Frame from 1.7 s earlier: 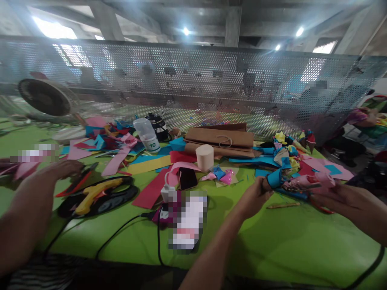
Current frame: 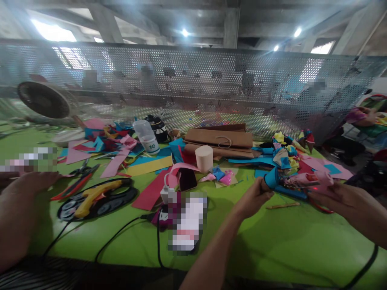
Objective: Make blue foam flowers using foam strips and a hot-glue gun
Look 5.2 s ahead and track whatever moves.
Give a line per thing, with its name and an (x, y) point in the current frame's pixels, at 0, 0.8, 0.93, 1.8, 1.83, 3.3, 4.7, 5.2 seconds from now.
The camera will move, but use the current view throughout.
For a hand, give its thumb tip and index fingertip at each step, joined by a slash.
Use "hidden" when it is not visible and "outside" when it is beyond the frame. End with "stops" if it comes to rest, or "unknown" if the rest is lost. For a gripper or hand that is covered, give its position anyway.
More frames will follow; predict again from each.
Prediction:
pink hot-glue gun: (314, 182) (316, 181) (316, 181) (316, 180) (316, 180) (316, 180) (311, 182) (339, 196)
right hand: (309, 195)/(323, 200) (311, 195)/(325, 202) (312, 195)/(327, 202) (313, 193)/(330, 203) (313, 193)/(330, 203) (310, 192)/(330, 201) (304, 194)/(324, 203) (335, 199)/(336, 218)

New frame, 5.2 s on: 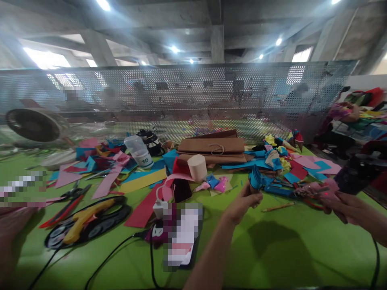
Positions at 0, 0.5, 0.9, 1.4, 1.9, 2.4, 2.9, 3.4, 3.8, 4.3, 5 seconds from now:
pink hot-glue gun: (325, 192) (322, 216) (322, 210) stops
folded blue foam flower: (256, 179) (255, 178) (260, 181) (262, 181) (264, 184) (263, 183) (264, 182) (263, 182) (263, 182) (263, 181) (259, 182)
left hand: (265, 197)/(258, 194) (265, 195)/(261, 193) (268, 198)/(260, 197) (269, 199)/(263, 195) (269, 201)/(263, 196) (268, 201)/(260, 195) (263, 189)/(259, 194) (262, 189)/(260, 193) (263, 189)/(260, 193) (263, 190)/(261, 192) (269, 198)/(260, 186)
right hand: (321, 195)/(327, 214) (315, 206)/(313, 203) (271, 190)/(266, 185) (268, 190)/(266, 186) (264, 197)/(264, 198) (264, 195)/(263, 200) (262, 198)/(257, 200) (262, 198)/(257, 197) (263, 197)/(259, 200) (261, 197)/(259, 196) (273, 191)/(271, 187)

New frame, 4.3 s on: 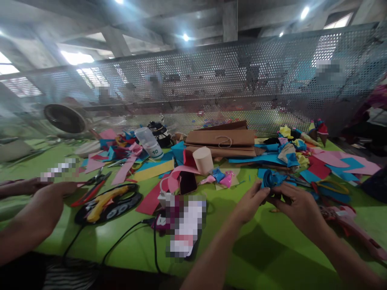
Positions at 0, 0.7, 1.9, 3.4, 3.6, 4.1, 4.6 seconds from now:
folded blue foam flower: (273, 180) (268, 181) (279, 190) (269, 178) (268, 177) (269, 180) (273, 182)
small brown cone: hidden (256, 192) (266, 195) hidden hidden (257, 189) (261, 190)
left hand: (272, 190)/(269, 191) (279, 199)/(269, 185) (279, 206)/(275, 194) (272, 194)/(268, 185) (272, 193)/(267, 185) (278, 199)/(266, 189) (275, 199)/(265, 194)
right hand: (269, 197)/(267, 196) (284, 193)/(282, 187) (275, 197)/(275, 177) (293, 183)/(290, 183) (286, 185)/(283, 181) (270, 195)/(270, 185) (270, 195)/(272, 187)

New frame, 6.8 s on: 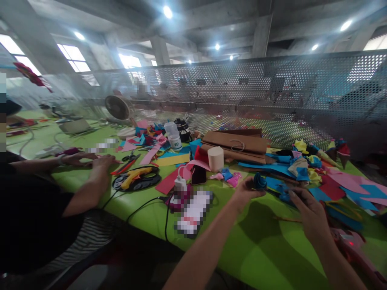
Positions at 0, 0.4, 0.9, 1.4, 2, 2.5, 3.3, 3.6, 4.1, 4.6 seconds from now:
folded blue foam flower: (269, 184) (268, 181) (277, 186) (284, 190) (288, 192) (287, 192) (296, 191) (298, 191) (310, 185) (285, 192)
small brown cone: hidden hidden (266, 192) (269, 196) (269, 197) (273, 198) (281, 201) (282, 202) (276, 199) (262, 186)
left hand: (269, 195)/(263, 184) (269, 192)/(266, 185) (275, 201)/(270, 195) (280, 201)/(280, 198) (279, 201)/(280, 196) (283, 208)/(281, 202) (288, 211)/(289, 203) (289, 215)/(289, 208) (284, 211)/(282, 201) (272, 197)/(269, 188)
right hand: (290, 193)/(288, 192) (290, 193)/(288, 192) (289, 192)/(286, 187) (285, 193)/(285, 190) (281, 197)/(281, 196) (285, 194)/(285, 194) (295, 190)/(294, 187) (295, 190)/(294, 187) (307, 186)/(307, 185) (282, 193)/(292, 203)

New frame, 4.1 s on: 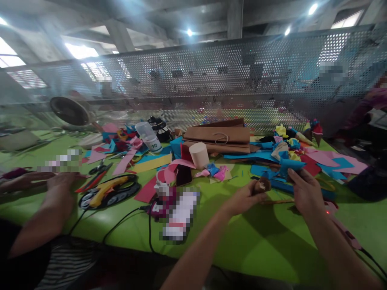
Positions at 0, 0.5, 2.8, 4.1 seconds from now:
folded blue foam flower: (290, 168) (269, 178) (274, 178) (268, 179)
small brown cone: (262, 186) (248, 176) (261, 187) (253, 184)
left hand: (269, 197)/(267, 187) (257, 185)/(255, 177) (263, 194)/(262, 187) (264, 187)/(261, 180)
right hand: (288, 169)/(288, 168) (266, 179)/(276, 187) (268, 184)/(271, 187) (265, 185)/(268, 185)

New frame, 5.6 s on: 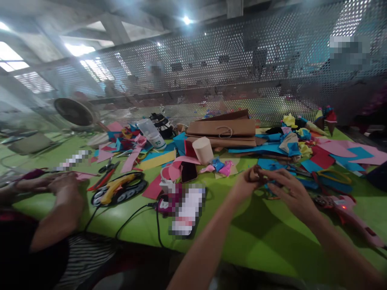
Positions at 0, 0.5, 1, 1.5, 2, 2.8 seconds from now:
folded blue foam flower: (272, 186) (268, 187) (268, 180) (272, 185) (276, 181) (276, 179)
small brown cone: (255, 174) (249, 173) (251, 172) (256, 177) (260, 184) (262, 181)
left hand: (267, 183)/(261, 176) (258, 180)/(254, 176) (262, 177)/(258, 172) (265, 183)/(262, 178) (267, 196)/(267, 184) (274, 184)/(273, 178)
right hand: (271, 183)/(264, 173) (280, 188)/(270, 178) (272, 180)/(269, 175) (271, 183)/(269, 181) (277, 180)/(276, 177) (273, 180)/(271, 174)

